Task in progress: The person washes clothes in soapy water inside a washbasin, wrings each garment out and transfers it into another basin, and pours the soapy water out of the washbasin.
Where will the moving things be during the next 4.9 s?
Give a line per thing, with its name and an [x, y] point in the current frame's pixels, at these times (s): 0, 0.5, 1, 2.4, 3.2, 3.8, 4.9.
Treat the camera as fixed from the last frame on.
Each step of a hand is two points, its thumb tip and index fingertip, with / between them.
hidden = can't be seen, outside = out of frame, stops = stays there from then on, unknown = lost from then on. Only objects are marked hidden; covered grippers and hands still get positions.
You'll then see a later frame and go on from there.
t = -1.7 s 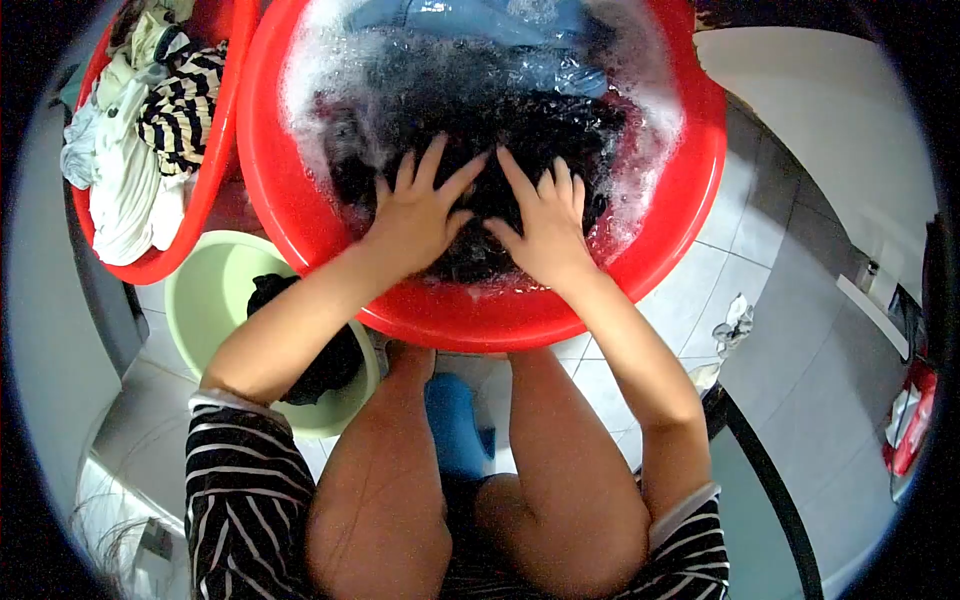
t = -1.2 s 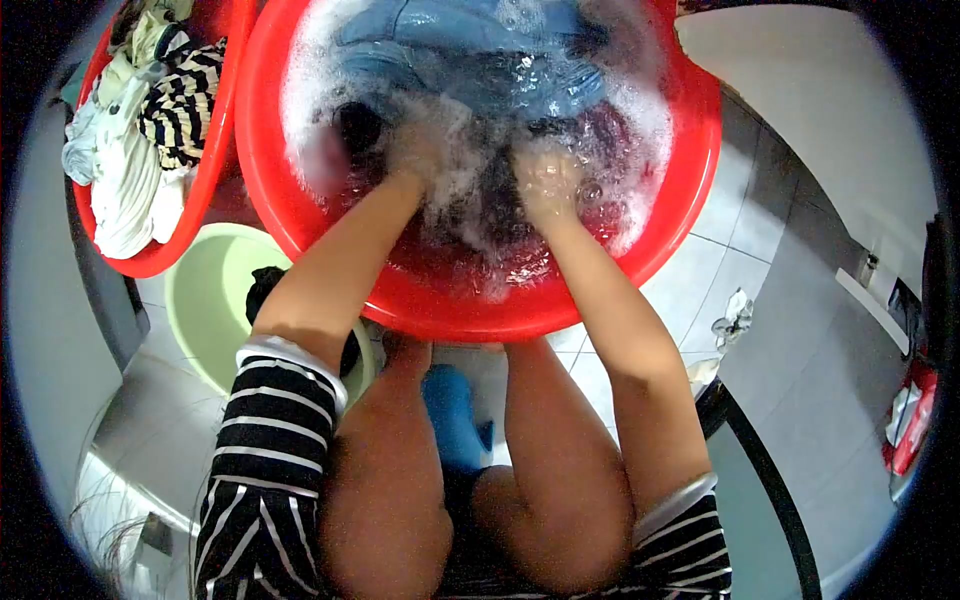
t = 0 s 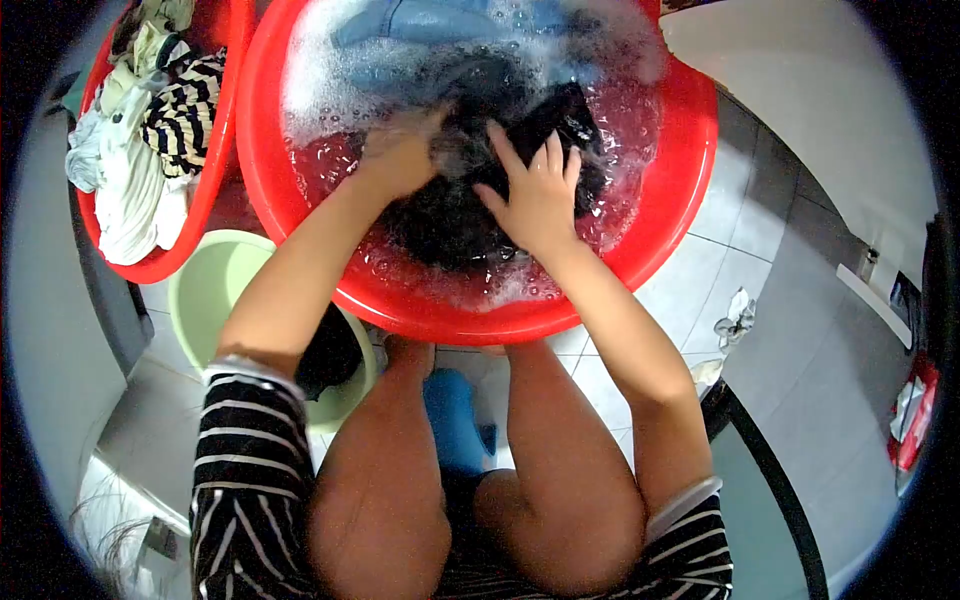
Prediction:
black garment: [477, 180] [485, 190] [482, 187] [518, 187] [471, 195] [476, 190] [492, 169]
left hand: [449, 159]/[460, 104] [508, 157]/[486, 117] [448, 114]/[424, 89] [381, 158]/[370, 118] [456, 165]/[457, 113] [481, 117]/[461, 91] [433, 136]/[426, 107]
right hand: [486, 183]/[501, 126] [522, 122]/[519, 121] [549, 163]/[548, 141] [740, 225]/[689, 198] [508, 170]/[516, 133] [519, 162]/[515, 143] [610, 146]/[600, 134]

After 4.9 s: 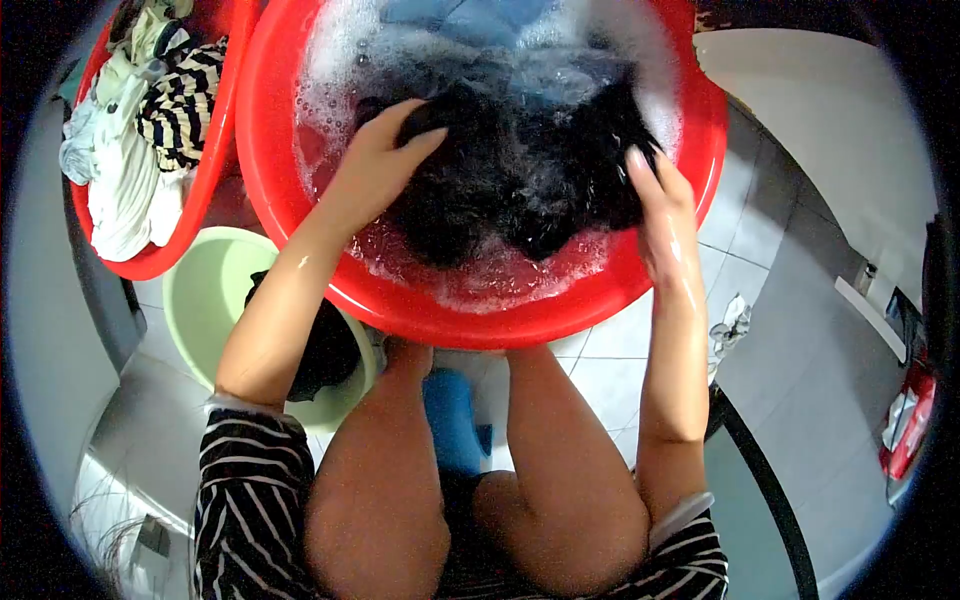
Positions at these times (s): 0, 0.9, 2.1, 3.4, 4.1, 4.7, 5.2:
black garment: [502, 172] [465, 195] [477, 185] [495, 161] [484, 183] [582, 208] [488, 154]
left hand: [442, 136]/[436, 105] [486, 151]/[482, 139] [484, 143]/[480, 125] [440, 170]/[452, 89] [479, 170]/[491, 119] [453, 159]/[450, 108] [447, 201]/[462, 132]
right hand: [624, 155]/[613, 141] [501, 183]/[504, 151] [521, 138]/[530, 102] [595, 182]/[615, 162] [515, 174]/[524, 153] [748, 243]/[711, 181] [556, 221]/[575, 189]

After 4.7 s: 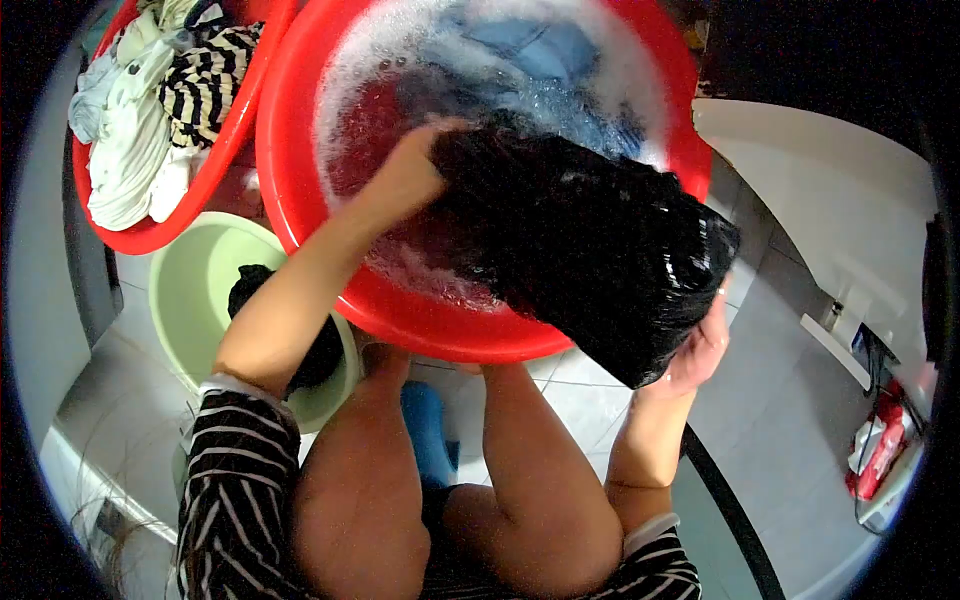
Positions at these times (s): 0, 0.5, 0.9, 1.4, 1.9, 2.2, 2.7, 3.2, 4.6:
black garment: [578, 237] [495, 180] [484, 181] [508, 201] [521, 191] [489, 172] [461, 188] [492, 190] [473, 211]
left hand: [460, 180]/[464, 132] [453, 218]/[477, 157] [463, 166]/[451, 141] [479, 166]/[469, 131] [440, 200]/[457, 127] [477, 204]/[498, 154] [492, 153]/[485, 122] [485, 145]/[468, 120] [542, 139]/[516, 125]
right hand: [720, 276]/[693, 222] [548, 247]/[569, 220] [510, 188]/[525, 182] [594, 168]/[576, 165] [644, 244]/[650, 234] [530, 194]/[555, 176] [529, 148]/[529, 145] [538, 173]/[542, 154] [528, 153]/[508, 145]

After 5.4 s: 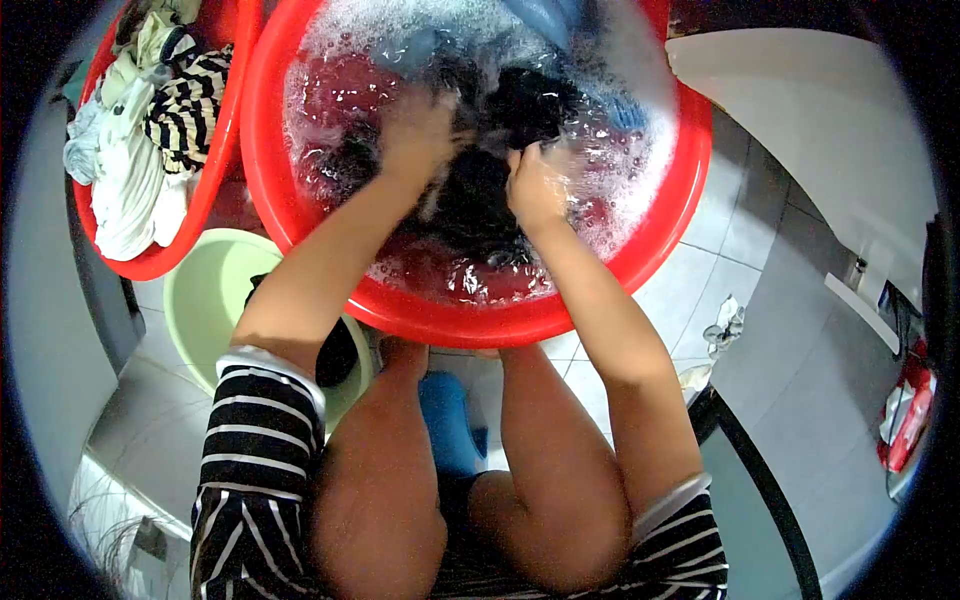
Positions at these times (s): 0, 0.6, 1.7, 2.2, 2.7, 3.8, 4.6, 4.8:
black garment: [473, 180] [465, 189] [482, 188] [570, 196] [603, 193] [603, 248] [598, 229] [614, 230]
left hand: [461, 134]/[452, 99] [540, 202]/[533, 170] [458, 139]/[452, 108] [470, 280]/[427, 174] [450, 158]/[455, 115] [522, 241]/[537, 198] [453, 351]/[439, 161] [515, 346]/[486, 216]
right hand: [511, 157]/[532, 151] [534, 122]/[501, 109] [528, 169]/[537, 152] [663, 238]/[634, 200] [730, 334]/[698, 276] [641, 251]/[603, 191] [628, 218]/[581, 196] [630, 235]/[589, 197]

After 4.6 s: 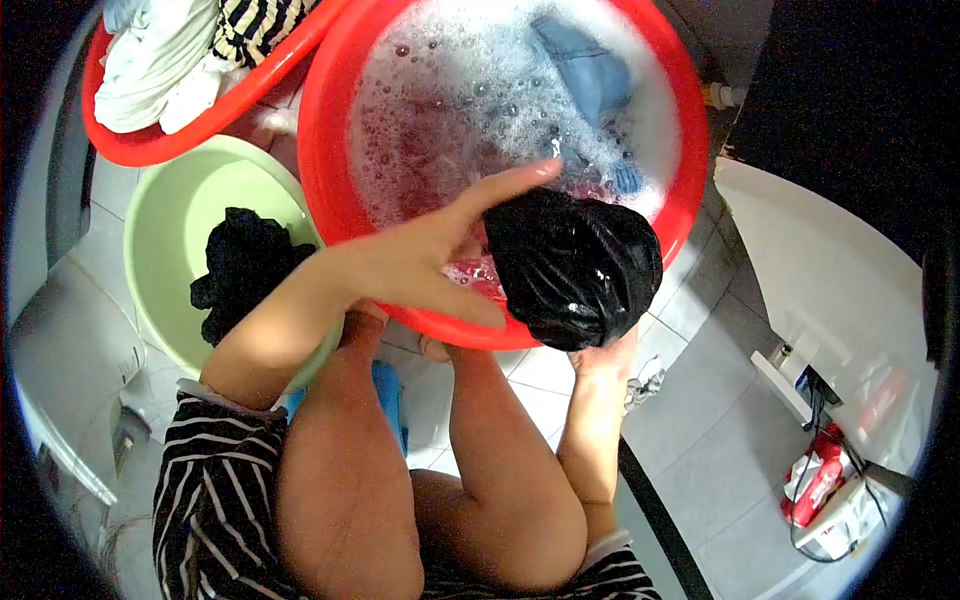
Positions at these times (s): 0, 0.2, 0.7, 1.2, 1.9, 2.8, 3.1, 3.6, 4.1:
black garment: [573, 267] [594, 271] [622, 326] [611, 336] [521, 274] [205, 241] stops
blue denim garment: [585, 87] [585, 87] [585, 87] [585, 87] [585, 87] [585, 87] [585, 87] [583, 107] [550, 178]
left hand: [516, 326]/[556, 171] [555, 335]/[571, 226] [558, 278]/[574, 285] [550, 297]/[570, 307] [294, 432]/[356, 399] [194, 404]/[194, 355] [455, 187]/[472, 128] [531, 115]/[542, 88] [483, 221]/[489, 203]
right hand: [633, 263]/[600, 236] [645, 275]/[616, 238] [653, 367]/[643, 293] [621, 372]/[621, 312] [385, 551]/[346, 483] [214, 401]/[215, 361] [528, 222]/[536, 197] [539, 171]/[575, 141] [484, 286]/[492, 257]

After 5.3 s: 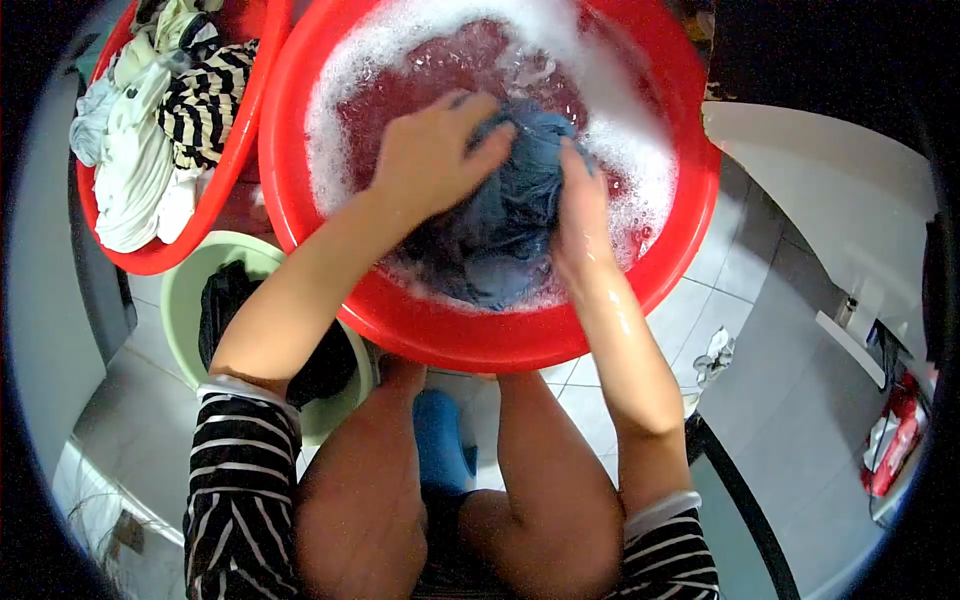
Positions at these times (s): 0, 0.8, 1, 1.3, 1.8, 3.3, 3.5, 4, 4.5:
blue denim garment: [498, 207] [497, 197] [499, 207] [506, 197] [501, 192] [509, 211] [519, 195] [511, 199] [487, 169]
left hand: [508, 137]/[487, 105] [472, 150]/[459, 94] [506, 194]/[489, 153] [411, 115]/[416, 112] [468, 146]/[470, 103] [516, 164]/[504, 121] [545, 182]/[535, 137] [429, 195]/[425, 137] [462, 71]/[449, 59]
right hand: [561, 142]/[543, 139] [524, 169]/[556, 153] [543, 180]/[525, 175] [624, 259]/[625, 240] [511, 157]/[551, 111] [536, 124]/[530, 119] [560, 146]/[542, 138] [585, 225]/[590, 173] [566, 221]/[580, 204]

